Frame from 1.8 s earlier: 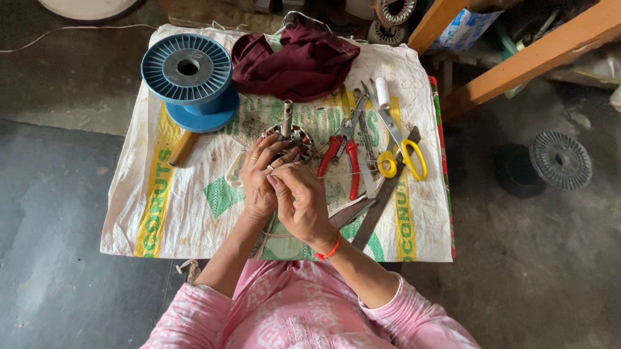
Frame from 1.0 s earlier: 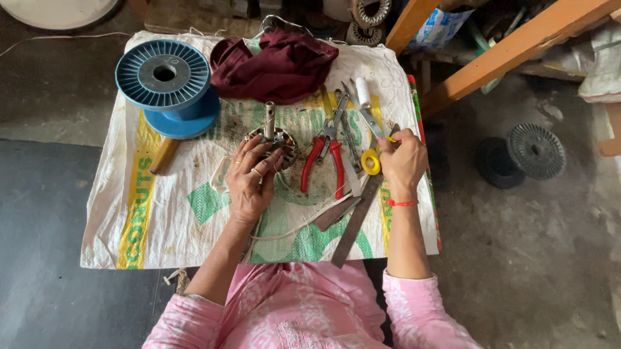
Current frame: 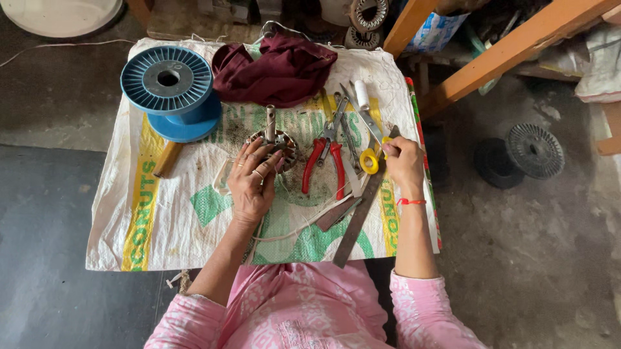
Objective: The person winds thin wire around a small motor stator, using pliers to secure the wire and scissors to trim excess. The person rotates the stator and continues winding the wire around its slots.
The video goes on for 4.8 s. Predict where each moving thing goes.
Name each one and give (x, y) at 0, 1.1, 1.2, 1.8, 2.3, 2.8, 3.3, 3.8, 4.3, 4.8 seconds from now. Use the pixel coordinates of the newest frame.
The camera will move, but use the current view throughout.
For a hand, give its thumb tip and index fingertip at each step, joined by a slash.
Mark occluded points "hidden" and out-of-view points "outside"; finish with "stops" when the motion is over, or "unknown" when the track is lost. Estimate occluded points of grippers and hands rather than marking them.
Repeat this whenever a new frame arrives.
thin white binding thread: (343, 196) (371, 170) (367, 178) (294, 191) (289, 192) stops
right hand: (386, 147)/(387, 144) (392, 143)/(397, 143) (385, 140)/(391, 146) (304, 166)/(309, 158) (302, 164)/(309, 168) (299, 174)/(307, 180) (295, 172)/(302, 182) (293, 170)/(299, 177) (290, 170)/(294, 174) (292, 166)/(294, 143)

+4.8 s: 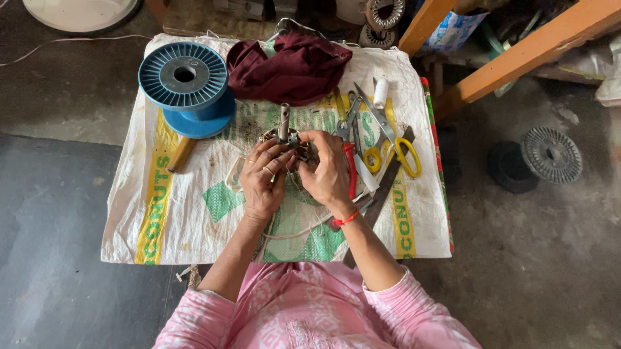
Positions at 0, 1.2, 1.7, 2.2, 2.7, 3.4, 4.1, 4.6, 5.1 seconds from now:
right hand: (302, 162)/(304, 140) (300, 160)/(289, 144) (306, 165)/(310, 157) (301, 170)/(307, 167) (308, 173)/(314, 174) (304, 174)/(308, 176) (301, 171)/(307, 174) (299, 168)/(307, 173) (301, 168)/(305, 168)

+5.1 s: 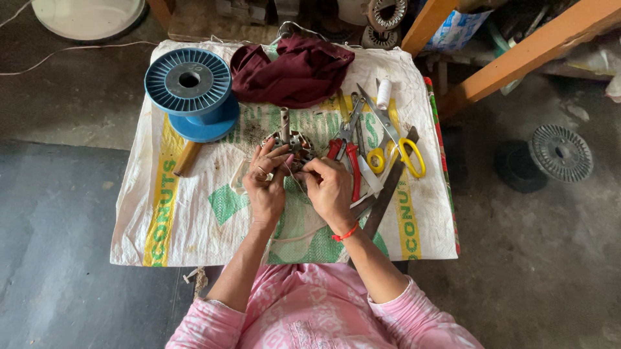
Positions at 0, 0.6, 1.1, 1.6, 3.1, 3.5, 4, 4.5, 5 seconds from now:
right hand: (301, 171)/(305, 171) (310, 171)/(308, 170) (314, 171)/(312, 170) (308, 168)/(309, 167) (303, 165)/(303, 155) (310, 168)/(311, 165) (304, 167)/(306, 164) (303, 168)/(305, 165) (301, 163)/(304, 158)

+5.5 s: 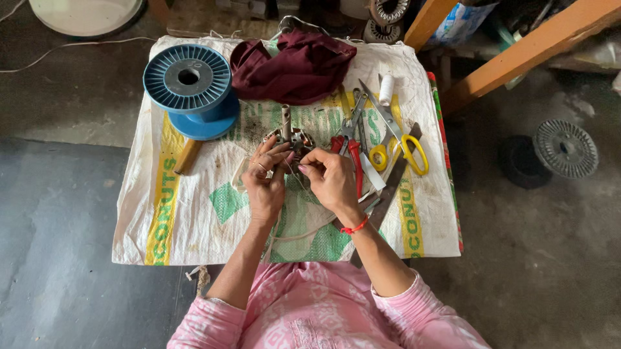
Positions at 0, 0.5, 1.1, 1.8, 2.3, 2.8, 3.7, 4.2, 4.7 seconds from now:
thin white binding thread: (297, 179) (297, 179) (297, 178) (299, 179) (298, 178) (298, 179) (299, 177) (305, 189) (302, 186)
right hand: (302, 165)/(303, 161) (303, 166)/(306, 163) (305, 163)/(308, 160) (308, 164)/(312, 162) (305, 164)/(309, 166) (303, 164)/(309, 163) (307, 167)/(303, 162) (300, 161)/(301, 155) (304, 164)/(293, 148)

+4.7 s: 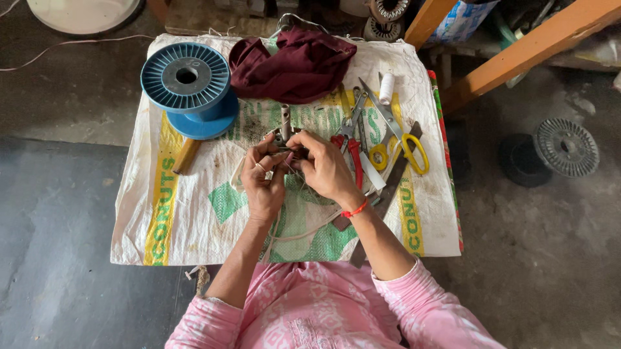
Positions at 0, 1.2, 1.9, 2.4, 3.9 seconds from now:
thin white binding thread: (300, 184) (303, 171) (395, 144) (296, 160) (305, 153)
right hand: (302, 162)/(291, 146) (289, 138)/(290, 133) (574, 66)/(584, 75) (308, 170)/(310, 148) (325, 142)/(332, 140)

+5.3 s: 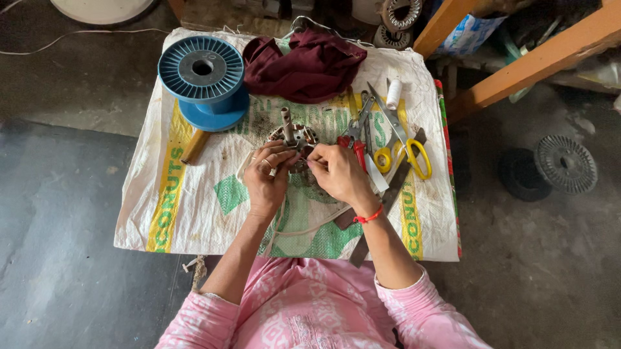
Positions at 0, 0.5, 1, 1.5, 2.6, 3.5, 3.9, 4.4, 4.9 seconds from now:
thin white binding thread: (305, 155) (306, 160) (310, 168) (299, 168) (300, 165) (315, 181) (305, 163) (294, 152) (301, 154)
left hand: (292, 160)/(293, 152) (305, 170)/(297, 141) (301, 174)/(300, 146) (292, 176)/(292, 136) (300, 177)/(264, 130) (300, 181)/(300, 148) (304, 181)/(298, 147) (299, 166)/(288, 137) (298, 168)/(296, 136)
right hand: (307, 164)/(310, 161) (309, 161)/(311, 159) (307, 170)/(311, 170) (299, 182)/(301, 178) (305, 188)/(310, 185) (306, 186)/(315, 184) (301, 180)/(319, 178) (293, 163)/(310, 162) (297, 164)/(314, 163)

